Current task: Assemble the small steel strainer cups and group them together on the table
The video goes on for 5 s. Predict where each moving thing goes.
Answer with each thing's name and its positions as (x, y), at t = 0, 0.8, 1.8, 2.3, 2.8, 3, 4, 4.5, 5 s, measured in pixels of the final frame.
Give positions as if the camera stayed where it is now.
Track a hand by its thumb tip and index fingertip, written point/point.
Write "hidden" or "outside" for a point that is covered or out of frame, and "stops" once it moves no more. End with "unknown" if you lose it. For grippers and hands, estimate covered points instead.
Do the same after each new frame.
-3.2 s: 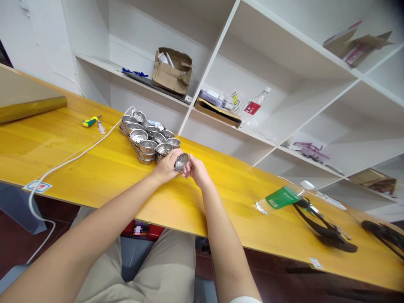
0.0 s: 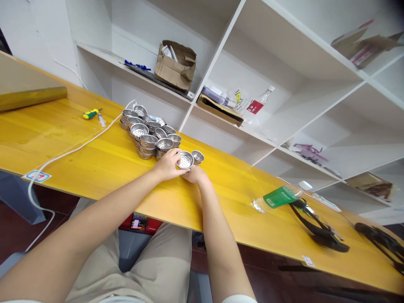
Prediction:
small steel strainer cup: (185, 161) (182, 160) (182, 162) (182, 164) (183, 164) (182, 162) (198, 153) stops
left hand: (187, 170)/(179, 165) (182, 169)/(182, 152) (181, 171)/(186, 151) (182, 172)/(187, 155) (182, 170)/(187, 154) (183, 169)/(185, 152) (181, 177)/(183, 175) stops
right hand: (180, 173)/(184, 170) (194, 154)/(196, 156) (187, 152)/(188, 159) (186, 156)/(191, 162) (185, 154)/(189, 163) (183, 157)/(189, 160) (204, 153)/(203, 158) (190, 158)/(202, 149) (191, 158)/(199, 152)

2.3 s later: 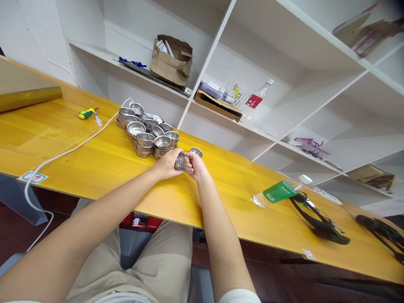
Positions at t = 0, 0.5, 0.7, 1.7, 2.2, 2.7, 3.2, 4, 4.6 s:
small steel strainer cup: (196, 152) (196, 152) (196, 152) (196, 152) (187, 155) (188, 155) (188, 156) (193, 155) (192, 156)
small steel strainer cup: (180, 162) (181, 161) (180, 159) (196, 150) stops
left hand: (180, 169)/(185, 153) (180, 168)/(185, 152) (181, 167)/(183, 150) (180, 175)/(182, 172) stops
right hand: (184, 153)/(189, 160) (183, 151)/(187, 160) (181, 154)/(187, 157) (203, 150)/(201, 155) (188, 156)/(201, 146) (189, 155)/(198, 149) (191, 156)/(199, 147) (189, 156)/(205, 146) (188, 158)/(202, 145)

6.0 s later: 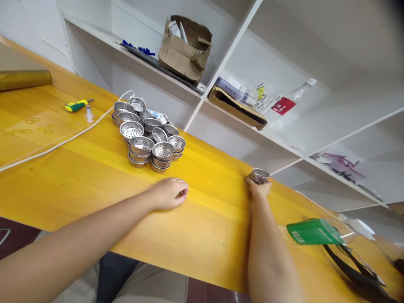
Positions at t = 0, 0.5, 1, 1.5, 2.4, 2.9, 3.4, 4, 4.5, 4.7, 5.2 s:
small steel strainer cup: (163, 151) (163, 151) (161, 152) (167, 155) (189, 158) (196, 165) (206, 164) (212, 180) stops
small steel strainer cup: hidden hidden (143, 171) (152, 170) (181, 175) (193, 179) (199, 182) stops
small steel strainer cup: hidden hidden hidden (158, 167) (170, 161) hidden hidden (170, 175) (167, 177) (167, 172) (168, 174)
right hand: (245, 178)/(262, 178) (216, 183)/(222, 178) (150, 162)/(167, 145) (159, 165)/(166, 165) (178, 165)/(184, 167) (184, 168)/(192, 171) (212, 165)/(208, 160) (179, 165)/(180, 167) (175, 159)/(181, 174) (193, 153)/(191, 168) (182, 174)/(182, 178)

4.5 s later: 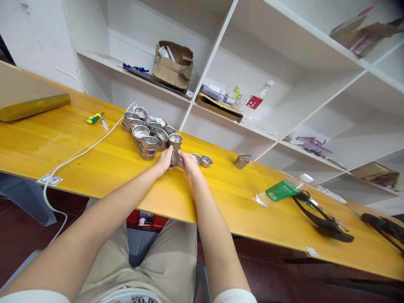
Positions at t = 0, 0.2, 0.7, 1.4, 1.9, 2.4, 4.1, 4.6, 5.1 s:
small steel strainer cup: (196, 159) (196, 159) (196, 159) (194, 149) (169, 147) (173, 150) (177, 160) stops
right hand: (178, 148)/(183, 159) (190, 143)/(190, 154) (184, 162)/(184, 166) (190, 156)/(189, 155) (170, 157)/(172, 157) (177, 148)/(184, 159) unknown

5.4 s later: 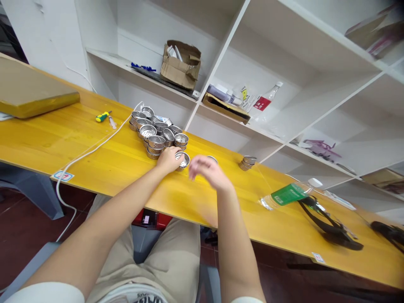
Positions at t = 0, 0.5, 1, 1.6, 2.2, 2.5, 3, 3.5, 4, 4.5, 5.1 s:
small steel strainer cup: (212, 159) (208, 158) (202, 150) (189, 153) (186, 155) stops
left hand: (182, 156)/(183, 151) (187, 165)/(189, 154) (189, 164)/(190, 147) (186, 161)/(191, 143) (187, 160)/(192, 145) (187, 160)/(192, 146) (188, 160)/(190, 144) (190, 159)/(186, 145) (189, 162)/(185, 152) (189, 161)/(185, 144) (187, 154)/(183, 151)
right hand: (192, 170)/(190, 172) (204, 159)/(208, 156) (196, 150)/(199, 156) (187, 154)/(191, 148) (191, 153)/(189, 155) (186, 152)/(191, 160) (192, 146)/(199, 159) (216, 142)/(211, 153) (196, 161)/(194, 165) (194, 162)/(196, 165) (191, 168)/(193, 171)

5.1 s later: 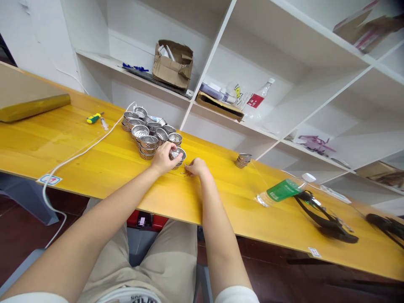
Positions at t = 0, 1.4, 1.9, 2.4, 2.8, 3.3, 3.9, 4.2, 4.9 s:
left hand: (180, 154)/(176, 151) (173, 148)/(163, 157) (169, 150)/(174, 156) (168, 150)/(171, 153) (178, 152)/(171, 151) (178, 150)/(164, 157) (182, 162)/(181, 148) (181, 162)/(180, 149) (180, 162)/(178, 143)
right hand: (186, 168)/(188, 171) (202, 158)/(200, 159) (203, 160)/(199, 160) (196, 159)/(195, 160) (188, 167)/(191, 168) (189, 167)/(190, 168) (193, 157)/(192, 157) (192, 152)/(194, 154) (201, 139)/(200, 149)

